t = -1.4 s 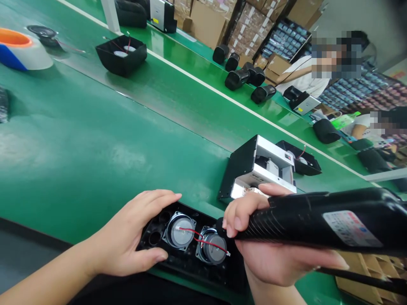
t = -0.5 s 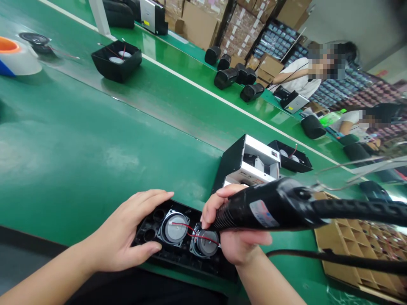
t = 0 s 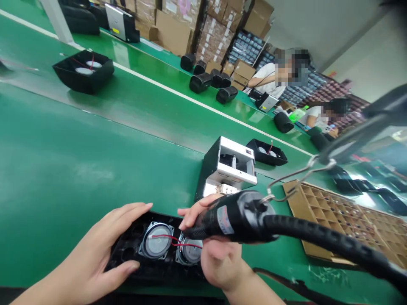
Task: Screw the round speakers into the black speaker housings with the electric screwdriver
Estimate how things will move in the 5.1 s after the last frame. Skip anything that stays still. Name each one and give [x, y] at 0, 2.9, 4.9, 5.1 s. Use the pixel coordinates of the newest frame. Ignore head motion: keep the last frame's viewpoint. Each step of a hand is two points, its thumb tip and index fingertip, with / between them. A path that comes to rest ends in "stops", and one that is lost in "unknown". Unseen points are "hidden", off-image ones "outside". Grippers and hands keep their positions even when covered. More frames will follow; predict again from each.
black electric screwdriver: [226, 218] outside [313, 174] [308, 171]
right hand: [207, 266]/[197, 210] outside/[141, 289] [330, 193]/[275, 160] [332, 190]/[274, 156]

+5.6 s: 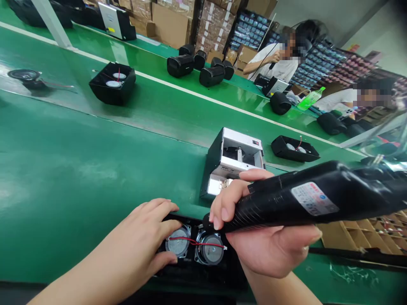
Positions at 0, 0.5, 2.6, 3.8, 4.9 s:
black electric screwdriver: [293, 199] [272, 198] [257, 228] [329, 161] [274, 282]
left hand: [165, 249]/[181, 232] [167, 250]/[183, 232] [163, 256]/[179, 235] [165, 247]/[179, 229] [171, 258]/[182, 240]
right hand: [348, 242]/[246, 179] [309, 234]/[230, 183] outside/[248, 211] [393, 195]/[282, 150] [240, 267]/[222, 285]

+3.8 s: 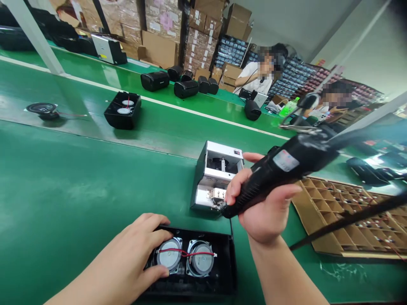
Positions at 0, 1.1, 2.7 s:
black electric screwdriver: [277, 171] [243, 279] [270, 278]
left hand: [157, 265]/[171, 244] [163, 276]/[174, 255] outside/[149, 219]
right hand: [311, 196]/[248, 162] [218, 270]/[203, 291] [258, 299]/[213, 239]

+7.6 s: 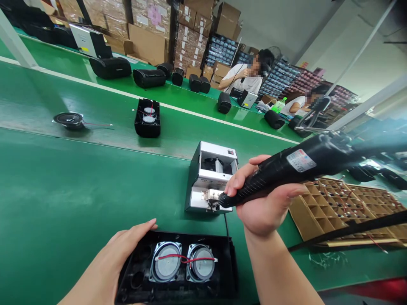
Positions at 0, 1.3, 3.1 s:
black electric screwdriver: [286, 168] hidden outside
left hand: outside/[150, 225] outside/[160, 222] [149, 287]/[146, 220]

